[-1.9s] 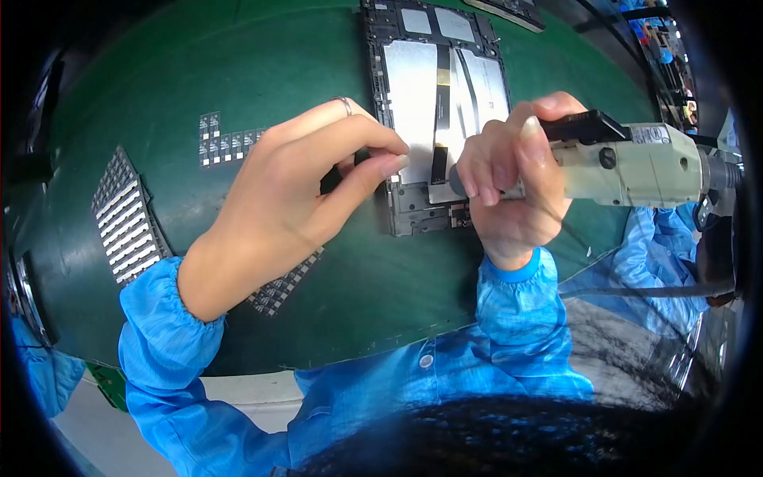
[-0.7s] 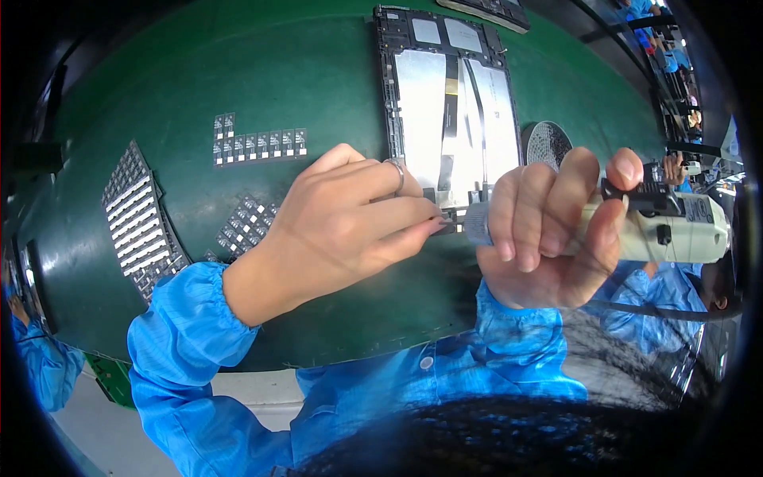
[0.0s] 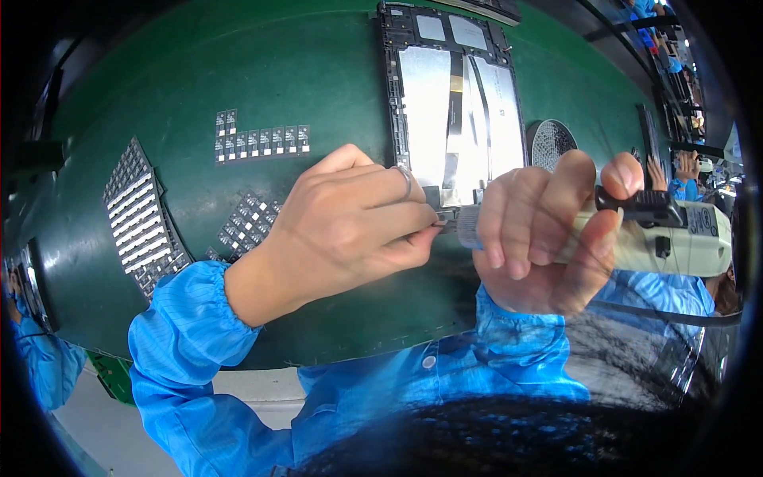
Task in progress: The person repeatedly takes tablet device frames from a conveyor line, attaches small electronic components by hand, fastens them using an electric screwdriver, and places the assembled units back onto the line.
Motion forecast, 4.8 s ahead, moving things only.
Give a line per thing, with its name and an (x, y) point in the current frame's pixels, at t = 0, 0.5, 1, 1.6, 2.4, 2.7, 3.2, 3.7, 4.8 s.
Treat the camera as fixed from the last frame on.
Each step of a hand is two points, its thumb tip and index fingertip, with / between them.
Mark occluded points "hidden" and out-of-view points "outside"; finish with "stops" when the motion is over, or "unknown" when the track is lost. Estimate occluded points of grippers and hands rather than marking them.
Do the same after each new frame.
cream electric screwdriver: (644, 236) (648, 225) (596, 157) (586, 147) (565, 126) (533, 154) (704, 177) (672, 178) (657, 195)
black and silver tablet frame: (454, 117) (454, 117) (454, 117) (454, 117) (454, 117) (454, 117) (466, 99) outside hidden
black and silver tablet frame: (479, 7) (479, 7) (479, 7) (479, 7) (479, 7) (479, 7) (479, 7) (479, 7) outside
left hand: (405, 229)/(416, 218) (403, 230)/(414, 183) (407, 146)/(382, 116) (397, 148)/(387, 121) (399, 144)/(381, 121) (393, 245)/(373, 135) (407, 202)/(364, 127) outside outside
right hand: (624, 227)/(623, 173) (632, 207)/(623, 157) (491, 97)/(501, 58) (510, 96)/(490, 60) (405, 116)/(430, 108) (386, 153)/(414, 119) (693, 164)/(676, 108) (653, 155)/(647, 131) (625, 176)/(628, 152)

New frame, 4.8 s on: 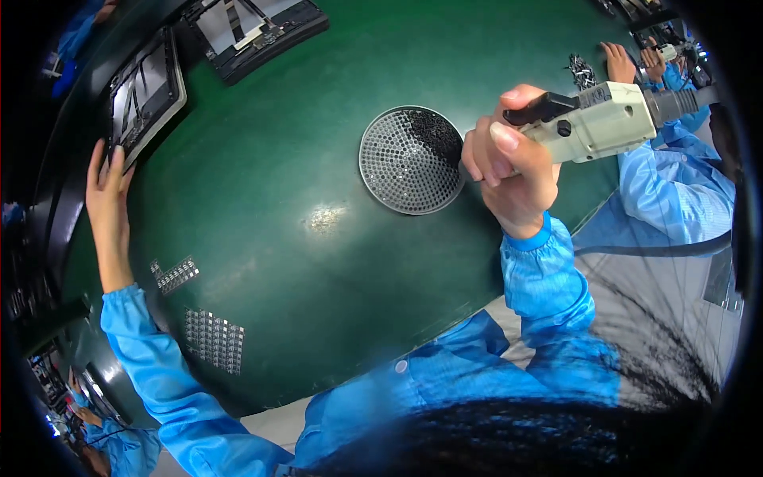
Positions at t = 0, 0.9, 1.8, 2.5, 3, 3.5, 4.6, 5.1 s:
cream electric screwdriver: (582, 129) (580, 134) (630, 98) (402, 90) (390, 87) (311, 117) (182, 175) (158, 161)
black and silver tablet frame: (143, 98) (264, 174) (259, 147) stops
L-shaped strip of small circuit boards: (175, 275) (175, 275) (175, 275) (172, 237) (158, 236) (145, 253) stops
left hand: (112, 152)/(116, 141) (239, 285)/(222, 257) (187, 250)/(171, 209) (163, 253)/(139, 223) (166, 240)/(161, 230) (225, 218)/(226, 204) (234, 219)/(235, 207) (239, 224)/(223, 202)
right hand: (506, 129)/(501, 87) (472, 167)/(482, 125) (566, 103)/(533, 57) (304, 154)/(266, 107) (289, 129)/(277, 95) (267, 150)/(231, 116) (186, 175)/(155, 159) (133, 166)/(143, 149)

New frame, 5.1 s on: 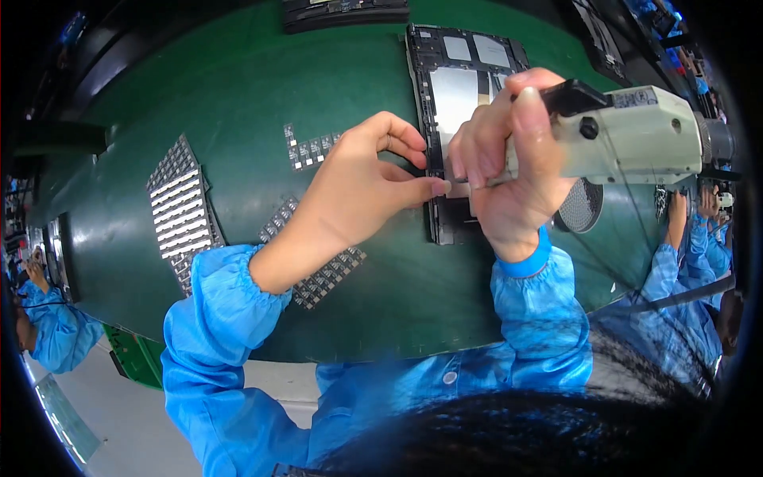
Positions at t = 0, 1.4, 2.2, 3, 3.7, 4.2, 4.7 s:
cream electric screwdriver: (602, 141) (543, 126) (666, 246) (686, 245) (594, 177) stops
left hand: (432, 184)/(418, 153) (427, 188)/(416, 129) (414, 190)/(396, 131) (429, 178)/(413, 131) (439, 174)/(417, 132) (439, 174)/(415, 130) unknown
right hand: (533, 89)/(504, 71) (417, 139)/(443, 103) (630, 218)/(637, 200) (664, 224)/(659, 181) (519, 135)/(514, 99) (511, 138)/(505, 107) (518, 138)/(510, 103)

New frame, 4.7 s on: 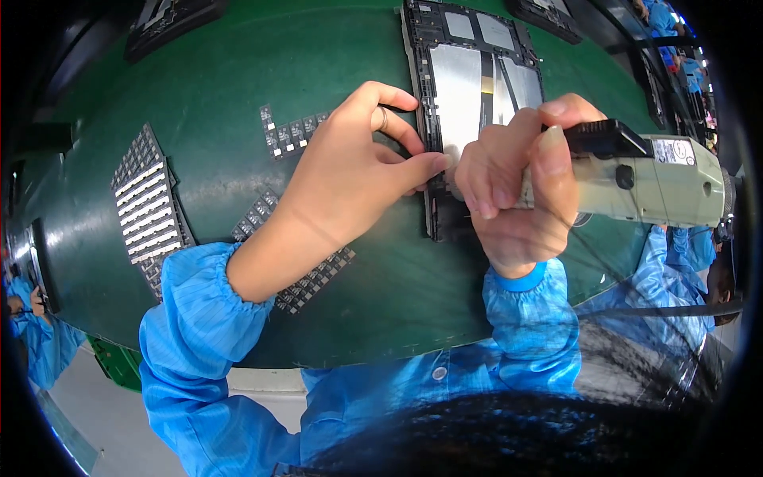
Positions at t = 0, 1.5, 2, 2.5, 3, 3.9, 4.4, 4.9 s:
cream electric screwdriver: (632, 181) (677, 222) (679, 217) (663, 202) (645, 193) (644, 203) (658, 220) (666, 219)
right hand: (553, 131)/(540, 89) (644, 188)/(625, 126) (650, 191)/(625, 133) (596, 151)/(585, 106) (570, 132)/(558, 102) (596, 153)/(571, 116) (638, 190)/(623, 125) (652, 196)/(632, 130)

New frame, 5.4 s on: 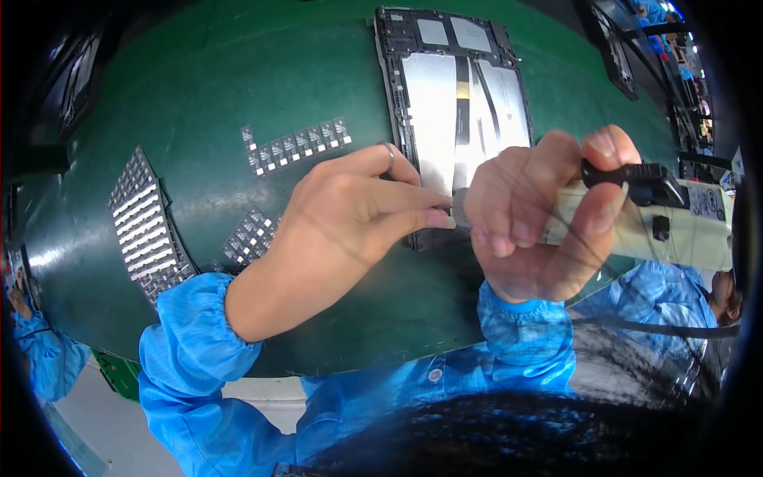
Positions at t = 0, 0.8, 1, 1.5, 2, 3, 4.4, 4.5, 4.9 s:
cream electric screwdriver: (644, 223) (604, 197) (604, 203) (589, 182) (554, 201) (703, 225) (676, 214) (675, 208) (672, 201)
black and silver tablet frame: outside outside outside outside outside outside (523, 139) stops
left hand: (423, 219)/(428, 205) (406, 177)/(387, 133) (408, 178)/(391, 134) (407, 178)/(391, 136) (401, 212)/(383, 134) (365, 6)/outside (424, 271)/(411, 184) (380, 235)/(386, 149) (294, 170)/(276, 104)
right hand: (624, 204)/(597, 132) (537, 145)/(515, 104) (542, 143)/(511, 102) (491, 136)/(481, 109) (429, 187)/(453, 156) (685, 216)/(679, 187) (645, 187)/(649, 167) (642, 182)/(646, 163) (636, 176)/(639, 158)

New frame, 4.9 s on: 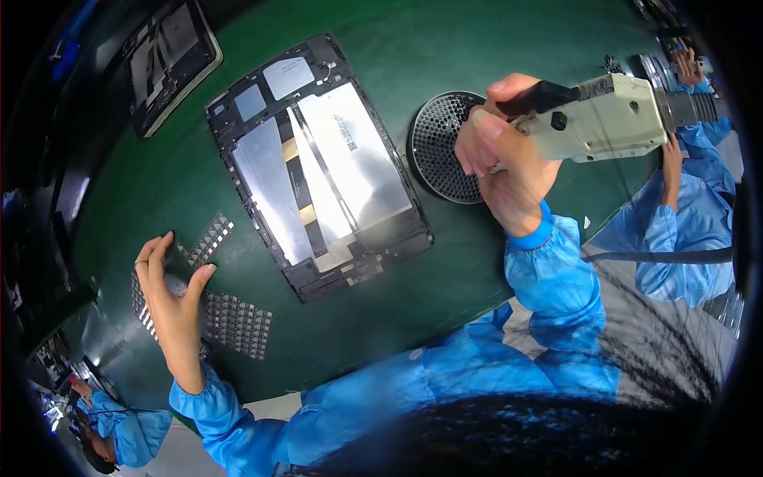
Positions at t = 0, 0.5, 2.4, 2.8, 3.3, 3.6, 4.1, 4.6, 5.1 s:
cream electric screwdriver: (575, 122) (579, 123) (361, 250) (273, 267) (262, 293) (268, 285) (297, 246) (615, 164) (560, 119)
left hand: (200, 267)/(168, 237) (205, 264)/(174, 238) (294, 246)/(283, 233) (295, 248)/(270, 227) (292, 260)/(270, 232) (292, 259)/(273, 227) (290, 248)/(264, 225) (296, 249)/(270, 225) (289, 254)/(265, 228)
right hand: (484, 118)/(488, 85) (497, 109)/(501, 91) (304, 218)/(278, 159) (227, 241)/(222, 186) (237, 259)/(240, 216) (236, 256)/(248, 218) (236, 258)/(225, 224) (539, 129)/(542, 85) (458, 110)/(470, 78)

